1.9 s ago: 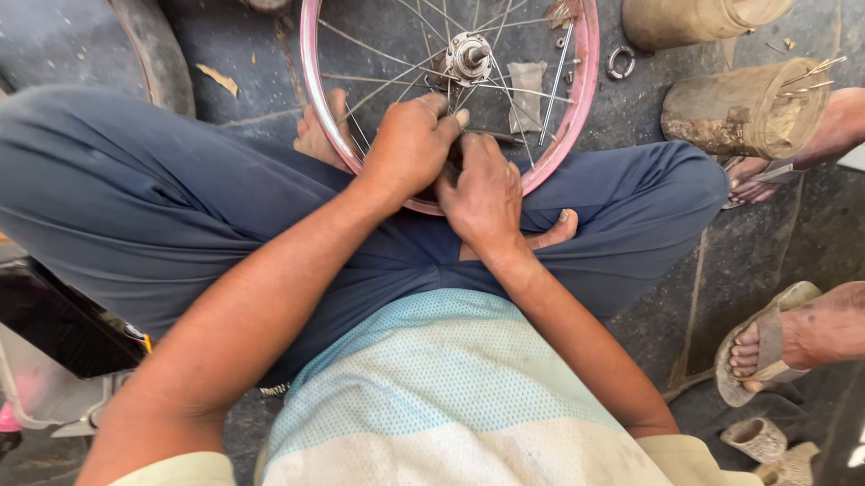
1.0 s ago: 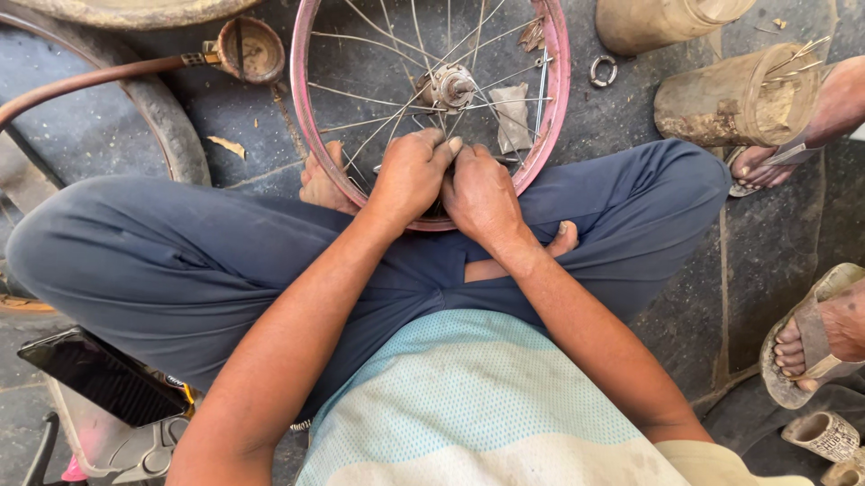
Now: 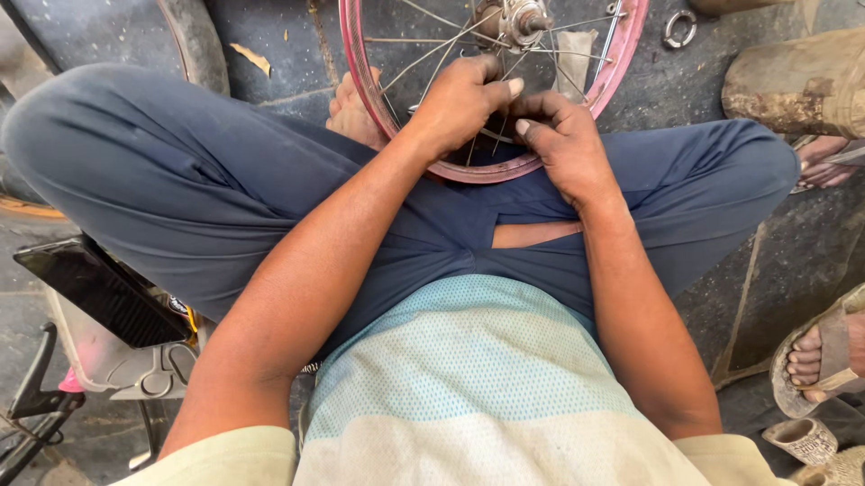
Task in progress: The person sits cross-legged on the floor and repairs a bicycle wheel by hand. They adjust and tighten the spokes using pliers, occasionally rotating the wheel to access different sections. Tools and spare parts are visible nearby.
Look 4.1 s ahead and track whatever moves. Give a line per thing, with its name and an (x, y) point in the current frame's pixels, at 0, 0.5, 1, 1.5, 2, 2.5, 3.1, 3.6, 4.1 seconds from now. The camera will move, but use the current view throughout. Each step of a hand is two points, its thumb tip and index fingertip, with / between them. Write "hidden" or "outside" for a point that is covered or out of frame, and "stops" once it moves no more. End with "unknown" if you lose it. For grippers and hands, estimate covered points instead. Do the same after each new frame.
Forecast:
pink spoked bicycle wheel: (500, 27) outside outside outside outside outside outside outside outside
left hand: (516, 85)/(502, 93) (529, 16)/(520, 45) outside/(505, 6) outside outside outside outside outside outside
right hand: (517, 127)/(509, 109) (525, 99)/(531, 76) (523, 58)/(526, 50) outside outside outside outside outside outside

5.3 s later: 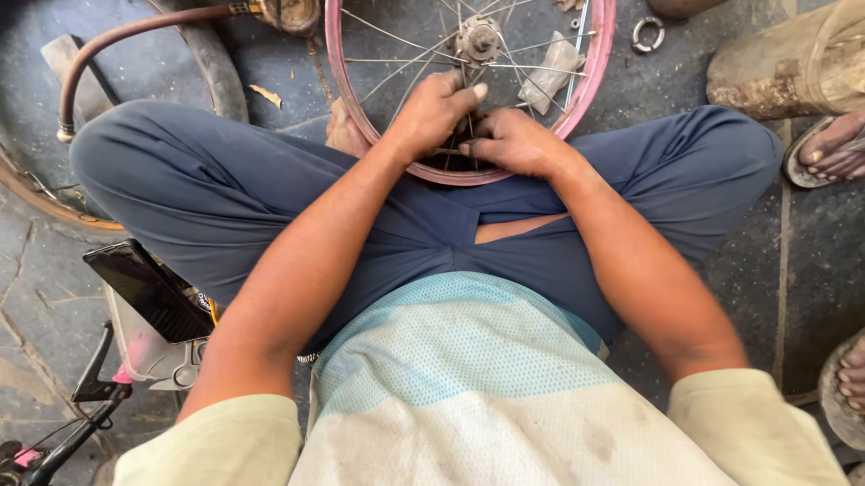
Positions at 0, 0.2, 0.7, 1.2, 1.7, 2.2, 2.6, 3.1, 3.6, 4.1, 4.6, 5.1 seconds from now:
pink spoked bicycle wheel: (472, 43) (473, 35) (472, 21) (442, 34) (439, 28) (459, 28) (459, 24) (462, 18) (465, 11) (470, 8) (477, 7) outside
dirty plastic jar of small metal parts: (683, 4) (683, 4) (683, 4) (683, 4) (683, 4) outside outside outside outside outside outside (607, 19)
left hand: (480, 90)/(468, 107) (482, 79)/(461, 91) (478, 58)/(469, 82) (469, 82)/(465, 100) (465, 67)/(464, 79) (481, 66)/(476, 73) (486, 63)/(479, 65) (495, 62)/(476, 45) (503, 55)/(480, 32) (510, 50)/(487, 16) (508, 68)/(496, 29) (470, 15)/outside
right hand: (468, 152)/(479, 154) (468, 144)/(472, 138) (473, 130)/(473, 127) (459, 139)/(471, 124) (677, 4)/outside outside (656, 1)/outside (651, 10)/outside outside outside outside (588, 92)/(618, 82)

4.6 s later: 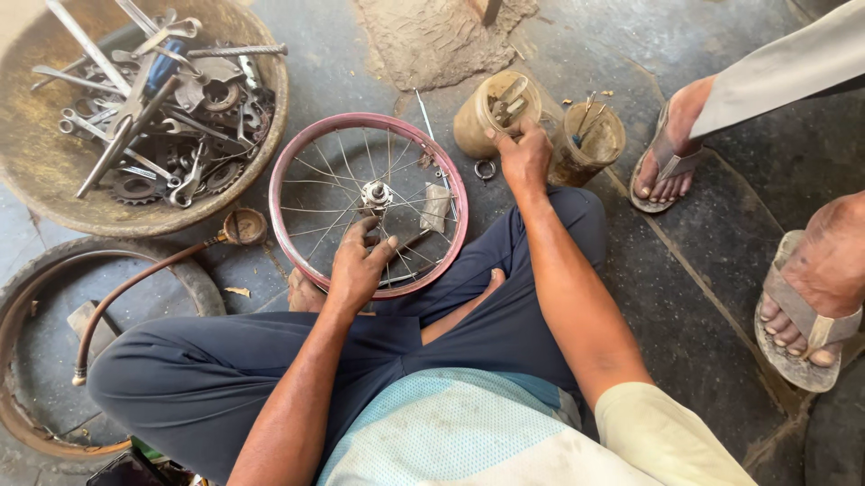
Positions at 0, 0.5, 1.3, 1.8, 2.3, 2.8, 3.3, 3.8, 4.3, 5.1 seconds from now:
pink spoked bicycle wheel: (369, 204) (372, 186) (372, 186) (372, 186) (372, 186) (372, 186) (372, 186) (381, 172) (390, 151) (372, 114)
dirty plastic jar of small metal parts: (496, 116) (436, 181) (380, 223) (396, 227) (396, 282) (422, 284) (414, 277) (527, 114) (513, 79) (528, 73)
left hand: (391, 240)/(374, 216) (324, 218)/(370, 189) (345, 225)/(305, 172) (382, 222)/(331, 167) (346, 285)/(329, 243) (390, 280)/(370, 260) (375, 254)/(377, 247) (356, 259)/(367, 256) (380, 240)/(397, 234) (357, 210)/(381, 196)
right hand: (489, 133)/(508, 134) (435, 240)/(458, 224) (445, 177)/(414, 177) (460, 190)/(429, 186) (490, 200)/(431, 215) (511, 197)/(459, 205) (413, 277)/(414, 214) (512, 110)/(525, 84) (513, 57)/(531, 33) (469, 166)/(472, 162)

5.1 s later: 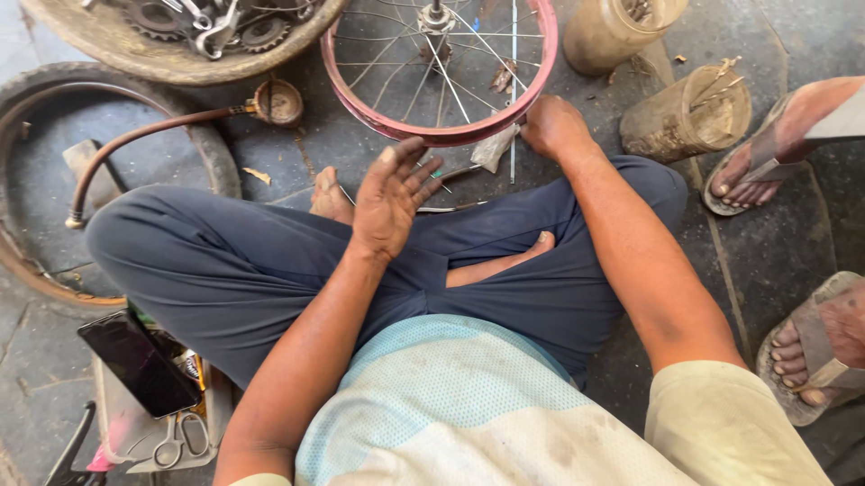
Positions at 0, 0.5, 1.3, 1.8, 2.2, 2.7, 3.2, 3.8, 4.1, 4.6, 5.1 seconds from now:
pink spoked bicycle wheel: (438, 34) (455, 61) (500, 67) (527, 68) (517, 73) (516, 66) (514, 65) (517, 61) (522, 59) (553, 81) (499, 125)
left hand: (389, 155)/(420, 141) (465, 199)/(459, 163) (503, 142)/(510, 112) (531, 145)/(530, 106) (529, 154)/(531, 111) (523, 158)/(530, 111) (523, 159)/(528, 111) (525, 153)/(536, 108) (528, 151)/(540, 107) (554, 165)/(575, 128) (526, 170)/(538, 162)
right hand: (525, 127)/(530, 122) (567, 100)/(562, 93) (540, 137)/(542, 134) (591, 131)/(594, 122) (575, 146)/(573, 134) (548, 143)/(552, 141) (545, 144)/(549, 144) (546, 142)/(552, 145) (552, 136)/(555, 135) (591, 153)/(602, 146) (546, 186)/(555, 180)

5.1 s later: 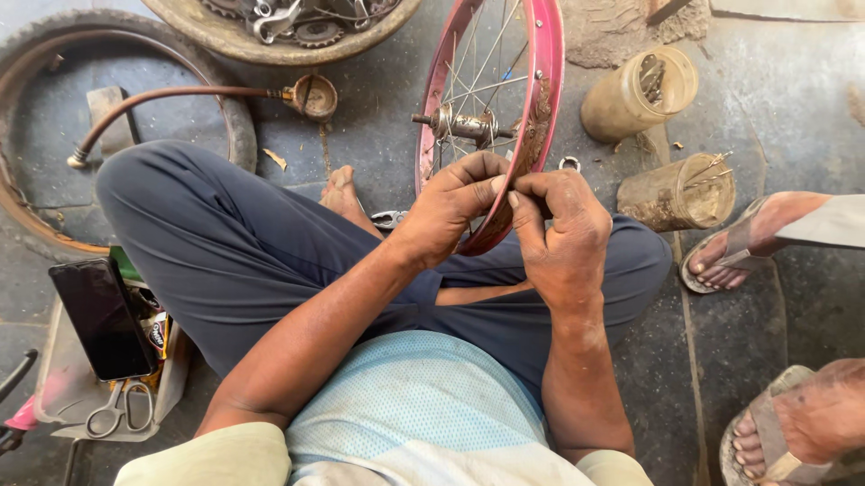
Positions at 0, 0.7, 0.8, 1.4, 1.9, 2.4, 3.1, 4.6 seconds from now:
pink spoked bicycle wheel: (484, 124) (458, 119) (465, 120) (464, 123) (465, 130) (458, 120) (437, 116) (444, 123)
left hand: (501, 179)/(513, 176) (479, 177)/(491, 179) (479, 177)/(493, 175) (467, 166)/(479, 169) (467, 164)/(482, 161) (457, 150)/(474, 148) (445, 154)/(464, 142) (465, 172)/(491, 153)
right hand: (515, 191)/(524, 186) (487, 195)/(494, 185) (486, 194)/(492, 184) (482, 190)/(492, 175) (484, 186)/(496, 180) (474, 188)/(488, 181) (464, 189)/(470, 179) (419, 167)/(481, 99)

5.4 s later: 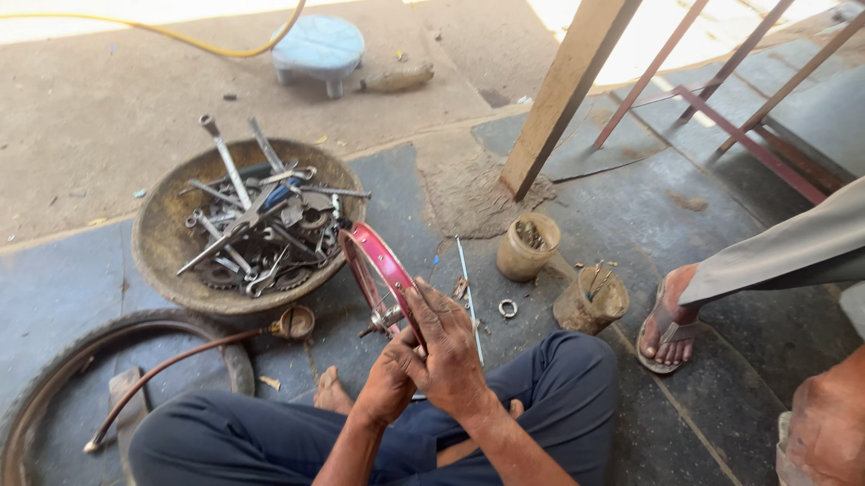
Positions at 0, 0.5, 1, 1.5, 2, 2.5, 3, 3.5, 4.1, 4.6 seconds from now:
pink spoked bicycle wheel: (389, 308) (399, 310) (402, 315) (403, 313) (396, 312) (385, 307) (384, 295) (393, 298) (397, 287) (393, 285)
left hand: (426, 349)/(441, 324) (436, 337)/(448, 315) (434, 344)/(456, 326) (438, 346)/(453, 326) (434, 340)/(449, 326) (420, 347)/(437, 325) (418, 339)/(432, 319) (418, 337)/(441, 325) (426, 326)/(446, 312) (423, 329)/(446, 313)
right hand: (388, 350)/(414, 289) (403, 342)/(423, 285) (409, 349)/(429, 291) (403, 348)/(426, 292) (397, 349)/(421, 292) (385, 348)/(410, 289) (385, 345)/(406, 288) (533, 274)/(535, 264) (488, 288)/(485, 288) (469, 306)/(470, 301)

